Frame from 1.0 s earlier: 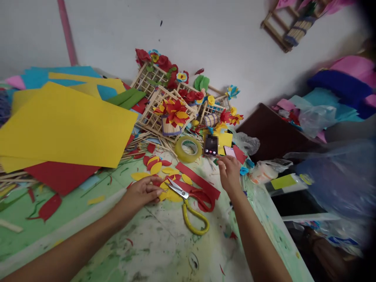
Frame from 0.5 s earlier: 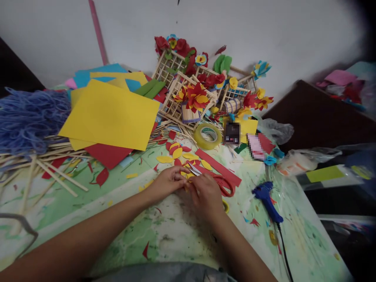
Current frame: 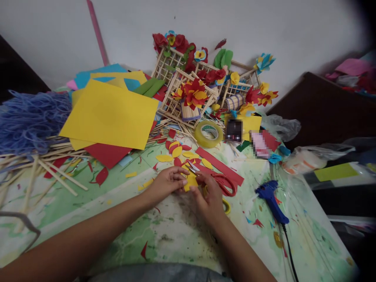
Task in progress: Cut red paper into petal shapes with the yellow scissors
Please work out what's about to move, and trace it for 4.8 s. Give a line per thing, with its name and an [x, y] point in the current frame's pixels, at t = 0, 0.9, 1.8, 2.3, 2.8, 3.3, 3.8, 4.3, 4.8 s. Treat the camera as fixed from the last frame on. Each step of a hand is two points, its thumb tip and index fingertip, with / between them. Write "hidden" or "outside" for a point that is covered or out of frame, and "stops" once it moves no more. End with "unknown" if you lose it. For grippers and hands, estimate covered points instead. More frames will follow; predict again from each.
small yellow paper piece: [190, 182] [192, 179] [194, 184] [194, 187] [192, 184] [192, 179] [190, 179] [180, 169] [181, 168]
left hand: [191, 182]/[189, 175] [190, 187]/[191, 176] [189, 185]/[192, 173] [188, 187]/[192, 172] [187, 183]/[191, 169] [189, 180]/[192, 175] [190, 184]/[192, 172] [182, 164]/[178, 168] [183, 168]/[176, 163]
right hand: [191, 186]/[195, 174] [194, 185]/[194, 187] [191, 187]/[195, 190] [194, 187]/[193, 193] [196, 186]/[195, 195] [192, 185]/[191, 187] [195, 182]/[194, 194] [212, 187]/[214, 178] [215, 186]/[221, 172]

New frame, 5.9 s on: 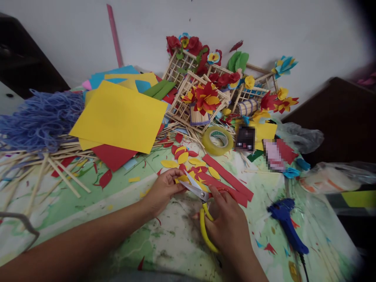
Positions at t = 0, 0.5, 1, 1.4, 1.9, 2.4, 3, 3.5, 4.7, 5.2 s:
small yellow paper piece: [183, 179] [182, 179] [180, 180] [180, 178] [179, 177] [180, 176] [178, 172] [178, 173] [180, 174] [191, 197]
left hand: [190, 183]/[183, 176] [190, 184]/[183, 177] [190, 184]/[183, 176] [189, 184]/[185, 170] [187, 179]/[185, 168] [185, 176]/[183, 168] [184, 174]/[180, 163] [186, 175]/[181, 163] [187, 176]/[182, 163] [196, 203]/[196, 174]
right hand: [201, 210]/[210, 187] [202, 210]/[207, 187] [204, 212]/[207, 190] [206, 213]/[208, 190] [206, 213]/[207, 192] [205, 215]/[205, 193] [201, 214]/[207, 192] [202, 213]/[208, 191] [205, 209]/[210, 190] [198, 200]/[206, 177]

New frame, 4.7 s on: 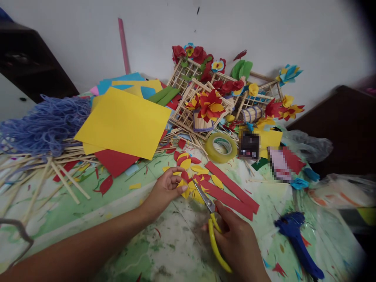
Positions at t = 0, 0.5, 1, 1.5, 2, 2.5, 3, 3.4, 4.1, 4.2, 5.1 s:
scissors with yellow and red handles: [213, 212] [211, 209] [206, 207] [217, 210] [214, 214] stops
small yellow paper piece: [182, 183] [193, 208] [192, 205] [190, 189] [189, 192] [187, 191] [184, 189] [184, 186] [183, 184] [183, 184] [184, 188]
left hand: [189, 185]/[184, 171] [199, 215]/[199, 183] [197, 206]/[194, 181] [192, 194]/[189, 173] [191, 196]/[190, 172] [191, 195]/[190, 172] [191, 191]/[187, 170] [191, 188]/[186, 168] [189, 185]/[185, 167] [189, 185]/[185, 167] [190, 191]/[186, 169]
right hand: [207, 222]/[212, 201] [201, 212]/[209, 187] [198, 214]/[204, 192] [213, 220]/[215, 197] [209, 226]/[211, 199] [206, 226]/[210, 200] stops

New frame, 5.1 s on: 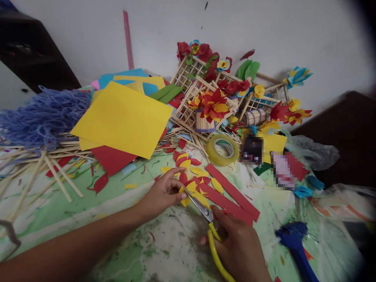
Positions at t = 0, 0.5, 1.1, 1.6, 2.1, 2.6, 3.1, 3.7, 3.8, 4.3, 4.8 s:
scissors with yellow and red handles: [212, 221] [212, 219] [215, 216] [203, 233] [203, 236] [219, 219] [215, 219] [213, 219] stops
small yellow paper piece: [182, 190] [182, 189] [187, 196] [194, 232] [189, 209] [184, 190] [185, 191] [184, 192] stops
left hand: [188, 194]/[185, 170] [189, 192]/[185, 170] [190, 198]/[189, 176] [192, 229]/[206, 226] unknown
right hand: [205, 232]/[209, 207] [205, 229]/[209, 207] [208, 223]/[215, 204] [199, 238]/[197, 221] [197, 239]/[193, 226] [212, 223]/[218, 201] [206, 226]/[213, 201] [207, 225]/[210, 202] [208, 225]/[210, 202] [203, 227]/[211, 202] [203, 228]/[210, 203]

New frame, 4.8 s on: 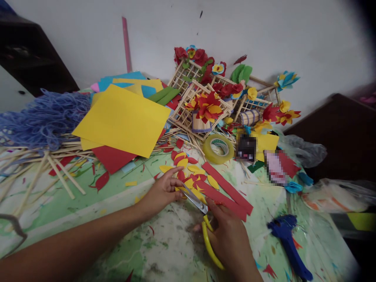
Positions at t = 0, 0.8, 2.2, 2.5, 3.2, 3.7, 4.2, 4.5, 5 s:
left hand: [186, 194]/[183, 169] [186, 189]/[182, 166] [186, 192]/[183, 168] [187, 191]/[183, 168] [186, 189]/[182, 167] [184, 186]/[182, 167] [186, 188]/[184, 175] [187, 188]/[184, 184] [186, 186]/[184, 175]

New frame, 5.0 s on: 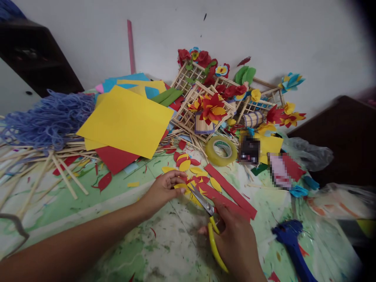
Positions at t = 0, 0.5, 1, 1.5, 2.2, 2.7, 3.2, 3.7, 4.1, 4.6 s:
scissors with yellow and red handles: [213, 215] [212, 216] [212, 217] [211, 217] [211, 218] [211, 218] [211, 217] [211, 217] [211, 217] [224, 203]
small yellow paper piece: [181, 186] [181, 190] [182, 190] [180, 190] [181, 186] [181, 186] [181, 187] [182, 188] [181, 189] [179, 172]
left hand: [189, 188]/[187, 177] [189, 195]/[189, 176] [189, 196]/[189, 176] [189, 194]/[188, 175] [189, 190]/[186, 173] [187, 190]/[186, 172] [188, 192]/[187, 173] [189, 193]/[187, 173] [189, 193]/[188, 174] [184, 177]/[183, 168]
right hand: [207, 222]/[211, 199] [205, 224]/[209, 201] [204, 224]/[208, 200] [204, 225]/[208, 201] [204, 225]/[207, 202] [203, 225]/[208, 203] [204, 225]/[208, 203] [206, 225]/[208, 203] [204, 224]/[209, 202] [224, 210]/[231, 191]

